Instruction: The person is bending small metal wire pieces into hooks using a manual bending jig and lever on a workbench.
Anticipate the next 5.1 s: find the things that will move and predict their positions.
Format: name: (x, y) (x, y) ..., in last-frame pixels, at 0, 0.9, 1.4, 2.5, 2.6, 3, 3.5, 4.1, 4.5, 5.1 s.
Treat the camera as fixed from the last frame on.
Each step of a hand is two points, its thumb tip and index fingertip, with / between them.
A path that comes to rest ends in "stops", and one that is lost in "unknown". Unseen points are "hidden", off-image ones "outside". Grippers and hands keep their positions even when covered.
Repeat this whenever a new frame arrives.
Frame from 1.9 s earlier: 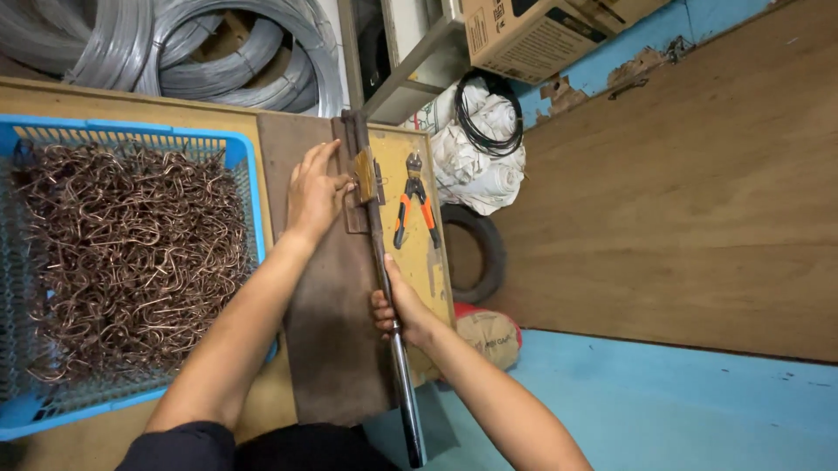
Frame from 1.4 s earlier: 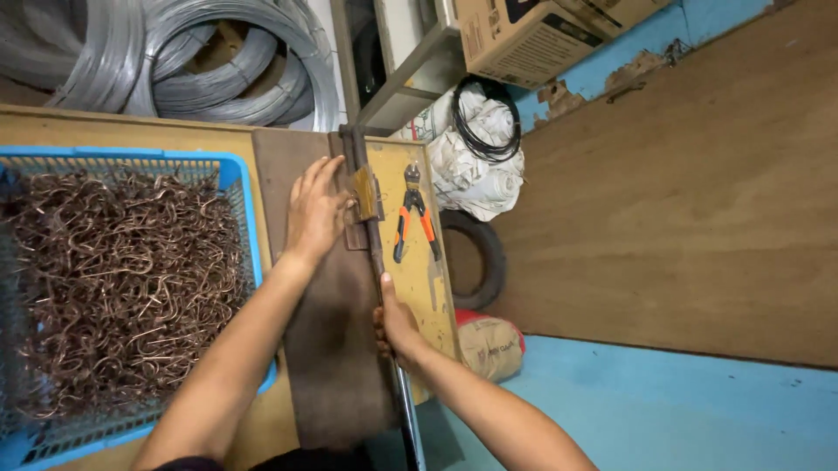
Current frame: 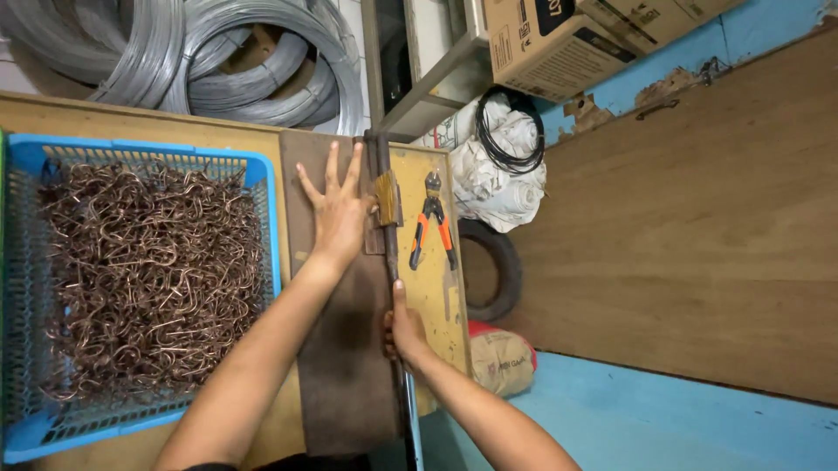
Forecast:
long steel lever of the bending jig: (399, 330) (412, 336) (453, 310) (398, 339) (390, 340) stops
small copper-colored wire piece: (376, 207) (373, 211) (375, 223) (334, 273) (331, 302) (236, 313) (187, 259) hidden hidden hidden
small copper-colored wire piece: hidden hidden hidden hidden hidden hidden hidden hidden outside (100, 266)
left hand: (376, 205)/(373, 201) (375, 217)/(373, 214) (370, 227)/(372, 223) (321, 279)/(325, 275) (318, 311)/(322, 308) (214, 331)/(215, 329) (163, 276)/(169, 272) outside outside (59, 306)/(60, 286)
right hand: (394, 284)/(376, 332) (398, 309)/(414, 311) (433, 279)/(441, 282) (392, 311)/(406, 312) (390, 303)/(409, 292) (251, 295)/(248, 281) (208, 251)/(221, 232) outside outside (135, 246)/(133, 258)

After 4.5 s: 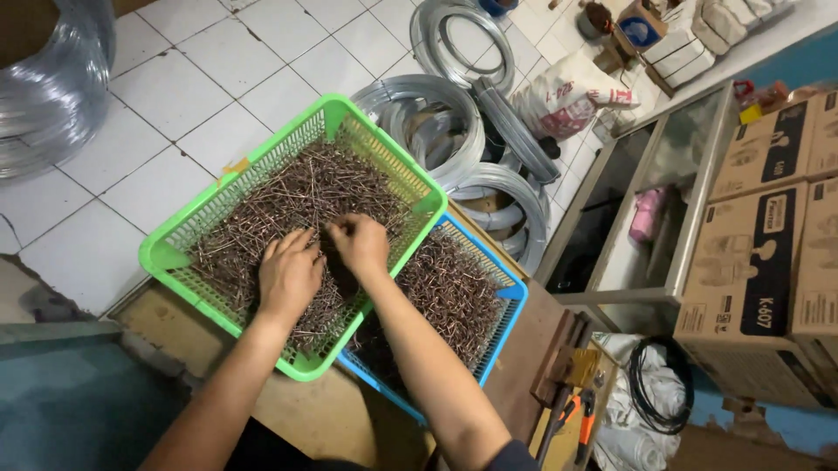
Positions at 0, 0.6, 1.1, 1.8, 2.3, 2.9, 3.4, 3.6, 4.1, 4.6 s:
long steel lever of the bending jig: (543, 445) (543, 445) (543, 445) outside outside outside outside outside outside outside
small copper-colored wire piece: (325, 230) (455, 295) (532, 377) (546, 355) (556, 364) (561, 368) (565, 367) (570, 368) stops
left hand: (322, 258)/(320, 247) (432, 301)/(441, 294) (515, 372)/(520, 370) (537, 353)/(541, 352) (548, 361)/(548, 360) (556, 367)/(557, 364) (560, 368)/(562, 364) (563, 370)/(566, 363) (563, 369)/(569, 363) (571, 370)/(573, 369)
right hand: (327, 228)/(332, 226) (471, 296)/(460, 300) (547, 390)/(549, 388) (544, 467)/outside outside outside (536, 462)/outside (530, 454)/(530, 469) (575, 438)/(513, 444) (556, 430)/(521, 458)

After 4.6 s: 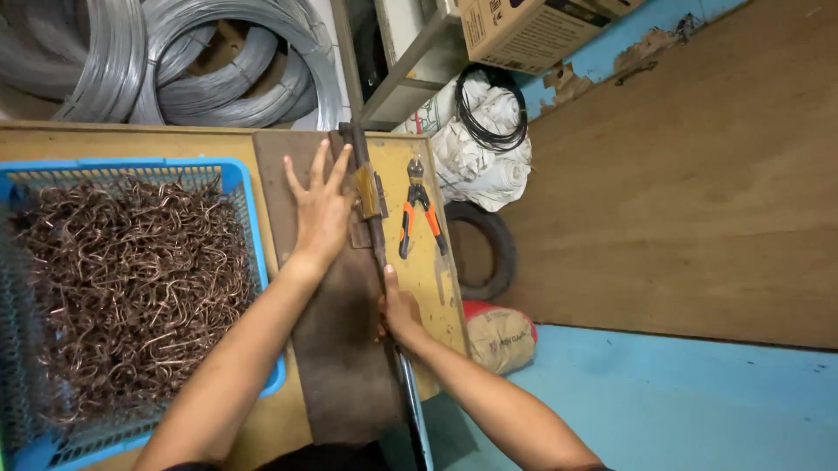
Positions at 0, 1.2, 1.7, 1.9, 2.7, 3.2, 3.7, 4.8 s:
long steel lever of the bending jig: (394, 319) (396, 315) (396, 322) (413, 319) (419, 314) (392, 326) stops
small copper-colored wire piece: (357, 199) (357, 200) (353, 202) (357, 205) (357, 251) (307, 273) (247, 323) hidden
left hand: (354, 204)/(356, 201) (350, 208)/(352, 206) (355, 203)/(351, 199) (351, 210)/(351, 204) (343, 255)/(344, 251) (291, 284)/(291, 276) (234, 346)/(229, 338) outside
right hand: (384, 267)/(375, 314) (385, 267)/(373, 309) (381, 287)/(395, 294) (394, 282)/(406, 286) (401, 279)/(410, 277) (378, 293)/(393, 296) (266, 307)/(260, 294) outside

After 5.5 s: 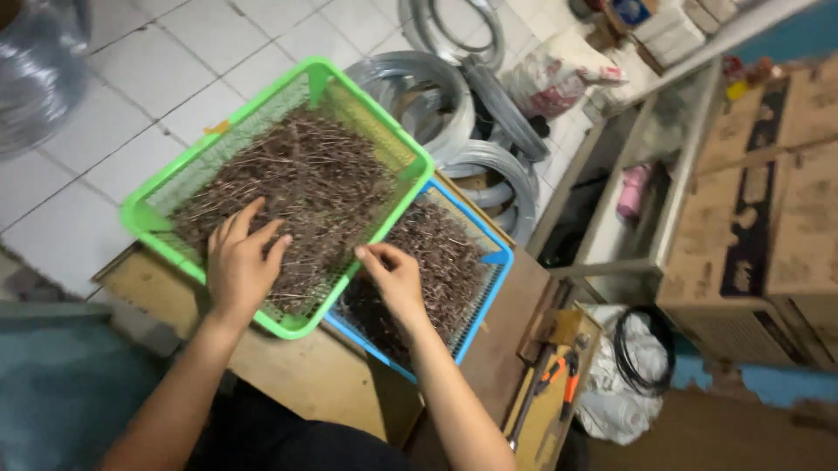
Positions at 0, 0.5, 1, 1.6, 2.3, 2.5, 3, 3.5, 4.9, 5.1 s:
long steel lever of the bending jig: (519, 419) (519, 419) (519, 419) (523, 432) (575, 441) (568, 443) (574, 441) (535, 434) (522, 435) (514, 436)
small copper-colored wire piece: (355, 250) (474, 360) (526, 355) (525, 322) (539, 328) (541, 327) (543, 325) (549, 328) (556, 331) (556, 332)
left hand: (286, 243)/(279, 224) (470, 363)/(476, 358) (517, 352)/(523, 350) (516, 315)/(518, 312) (535, 326)/(535, 325) (536, 323)/(537, 321) (536, 320)/(537, 317) (547, 328)/(549, 325) (555, 330)/(554, 327) (553, 335)/(553, 328)
right hand: (358, 253)/(360, 250) (475, 361)/(474, 370) (544, 389)/(549, 391) (519, 414)/(527, 425) (566, 419)/(574, 426) (562, 421)/(568, 427) (565, 418)/(572, 426) (529, 415)/(539, 425) (538, 392)/(500, 420) (531, 397)/(494, 421)

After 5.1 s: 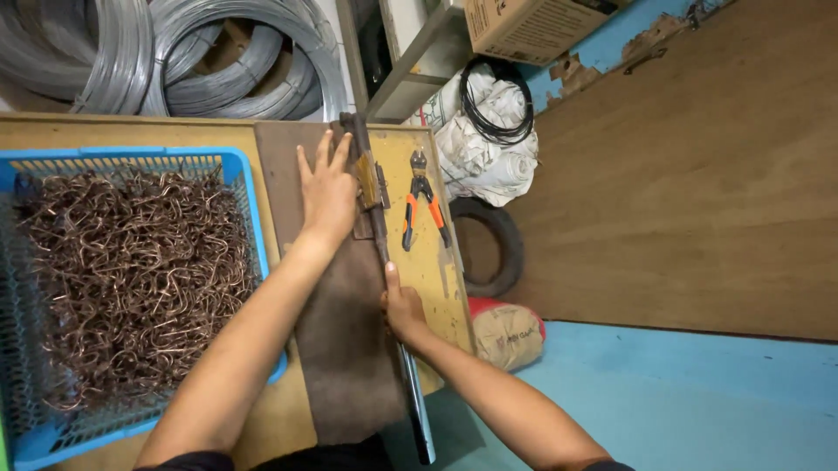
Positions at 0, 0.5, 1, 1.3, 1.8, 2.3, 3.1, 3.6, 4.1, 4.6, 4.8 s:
long steel lever of the bending jig: (398, 314) (399, 312) (400, 312) (399, 311) (398, 317) (397, 314) (422, 295) (394, 319) (388, 316) stops
small copper-colored wire piece: (361, 190) (360, 188) (360, 189) (360, 189) (361, 192) (357, 191) (360, 229) (335, 247) (335, 258) (188, 307) (170, 301)
left hand: (360, 196)/(356, 188) (359, 191)/(360, 197) (351, 197)/(354, 192) (356, 196)/(357, 191) (360, 192)/(353, 185) (358, 197)/(357, 192) (352, 236)/(351, 230) (325, 256)/(320, 250) (321, 268)/(317, 262) (170, 330)/(164, 326) (150, 321)/(146, 316)
right hand: (389, 268)/(378, 311) (391, 265)/(380, 308) (390, 265)/(379, 307) (389, 264)/(382, 309) (388, 271)/(389, 285) (381, 292)/(396, 293) (398, 268)/(415, 273) (378, 293)/(395, 297) (366, 273)/(380, 254) (209, 298)/(206, 281) (186, 292)/(190, 279)

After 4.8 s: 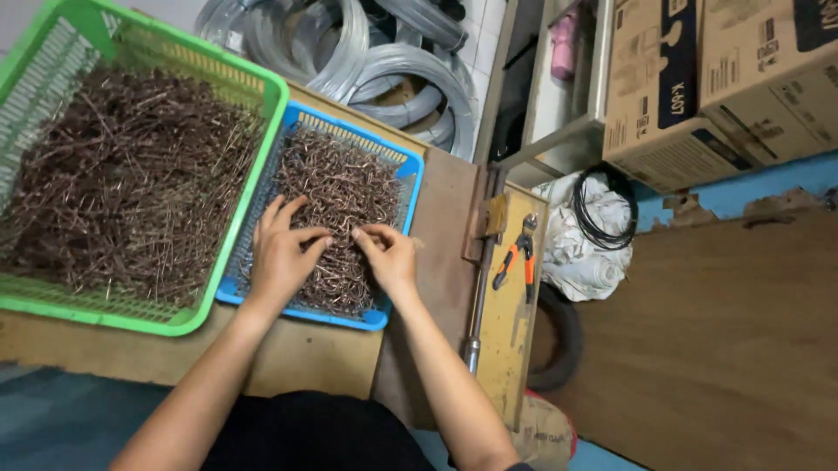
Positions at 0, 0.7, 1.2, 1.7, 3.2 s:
left hand: (330, 241)/(329, 237) (221, 238)/(221, 233) (130, 250)/(110, 232) (120, 245)/(111, 237) (111, 217)/(80, 201)
right hand: (353, 235)/(358, 228) (271, 207)/(273, 201) (158, 225)/(159, 211) (138, 231)/(136, 220) (275, 247)/(279, 223)

